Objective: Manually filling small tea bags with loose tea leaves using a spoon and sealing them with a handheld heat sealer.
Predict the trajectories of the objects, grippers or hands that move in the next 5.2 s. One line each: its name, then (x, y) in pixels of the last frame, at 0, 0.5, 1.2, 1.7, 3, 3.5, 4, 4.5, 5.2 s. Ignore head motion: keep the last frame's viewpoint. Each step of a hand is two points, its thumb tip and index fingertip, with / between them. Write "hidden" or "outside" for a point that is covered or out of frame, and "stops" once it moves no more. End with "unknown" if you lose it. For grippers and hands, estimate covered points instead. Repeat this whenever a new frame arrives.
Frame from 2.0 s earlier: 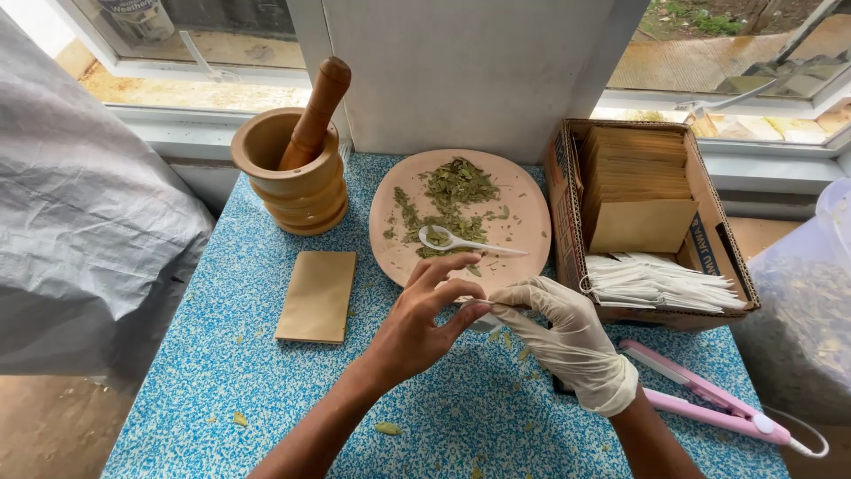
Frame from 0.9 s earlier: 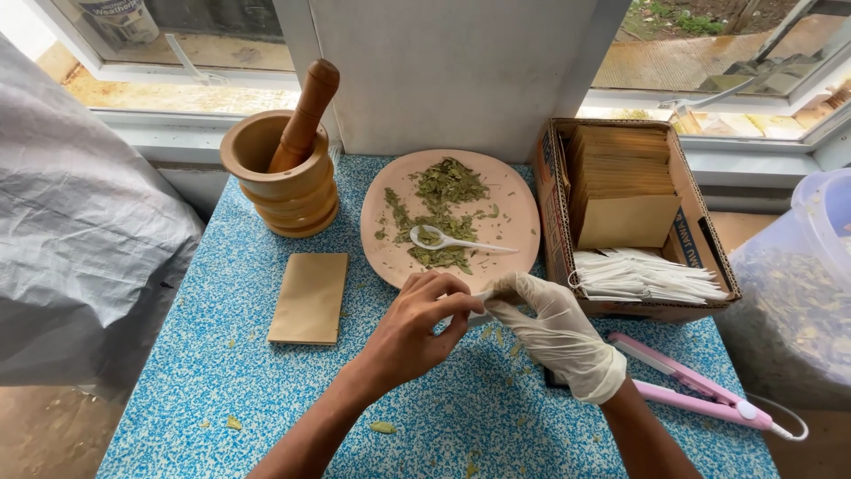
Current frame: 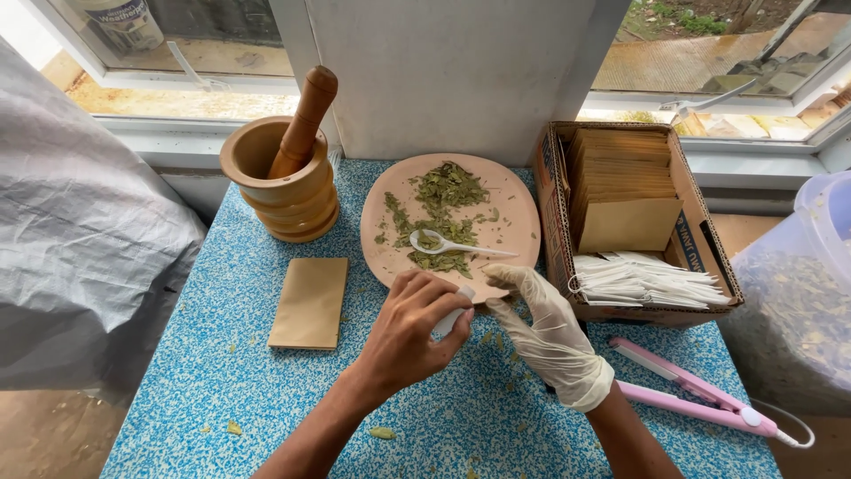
small white tea bag: (453, 314) (344, 264) (329, 262) (331, 262) (332, 263) (356, 262) (440, 319) (449, 328) (463, 339)
brown paper sachet: (310, 302) (310, 302) hidden hidden hidden (423, 259) (485, 320) (487, 317) (480, 325)
left hand: (468, 313)/(473, 309) (353, 246)/(353, 256) (343, 238)/(338, 253) (347, 237)/(340, 252) (342, 237)/(340, 252) (363, 246)/(363, 259) (481, 323)/(459, 312) (447, 302)/(449, 309) (478, 332)/(477, 318)
right hand: (486, 296)/(484, 273) (397, 288)/(396, 271) (357, 253)/(348, 243) (344, 232)/(341, 225) (339, 241)/(353, 236) (473, 262)/(469, 255) (512, 318)/(512, 315) (436, 388)/(460, 331) (480, 345)/(484, 310)

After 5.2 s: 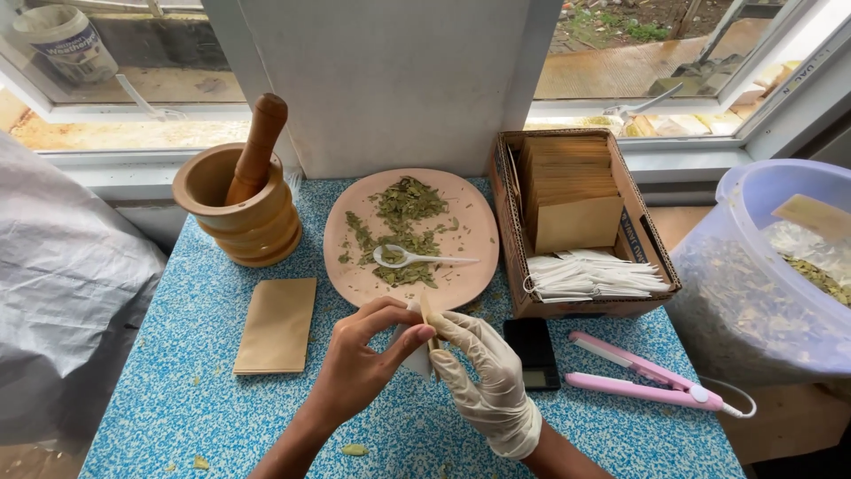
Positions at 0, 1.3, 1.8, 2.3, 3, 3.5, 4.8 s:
right hand: (435, 350)/(436, 316) (439, 343)/(432, 318) (441, 341)/(431, 318) (441, 341)/(429, 324) (447, 338)/(437, 329) (450, 332)/(439, 337) (434, 342)/(426, 329)

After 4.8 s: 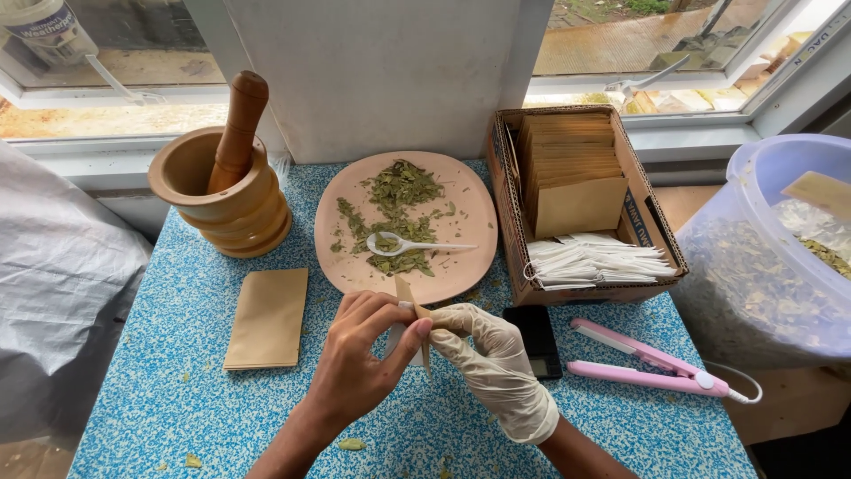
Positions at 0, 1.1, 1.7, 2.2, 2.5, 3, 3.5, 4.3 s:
small white tea bag: (403, 338) (414, 324) (420, 326) (419, 321) (420, 325) (419, 322) (413, 322) (408, 320)
brown paper sachet: (416, 319) (433, 310) (433, 303) (426, 296) (427, 298) stops
left hand: (431, 329)/(422, 323) (433, 303)/(431, 303) stops
right hand: (431, 334)/(423, 321) (434, 308)/(424, 294) (435, 304)/(425, 291) (439, 311)/(428, 286) stops

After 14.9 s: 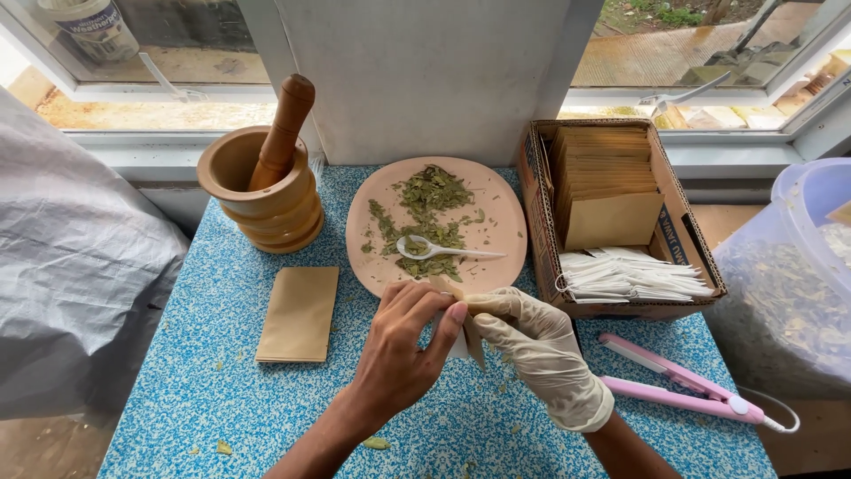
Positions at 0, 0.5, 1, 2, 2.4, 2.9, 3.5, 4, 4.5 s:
small white tea bag: (452, 337) (452, 335) (387, 261) (465, 305) (465, 309) (461, 310) (463, 313) (470, 320) (419, 268)
brown paper sachet: (465, 319) (468, 319) (460, 313) (476, 346) (473, 341) (470, 333) (468, 339) (476, 342) (516, 320)
left hand: (465, 315)/(460, 308) (471, 318)/(464, 307) (434, 284)/(418, 281) (476, 335)/(478, 317) (470, 327)/(467, 316) (466, 325)/(462, 315) (467, 330)/(465, 320) (477, 343)/(478, 328) (429, 281)/(425, 281)
right hand: (478, 321)/(468, 304) (479, 319)/(471, 300) (493, 313)/(485, 286) (488, 325)/(485, 314) (483, 326)/(480, 314) (484, 329)/(484, 311) (486, 336)/(484, 312) (491, 332)/(483, 336) (543, 298)/(547, 318)

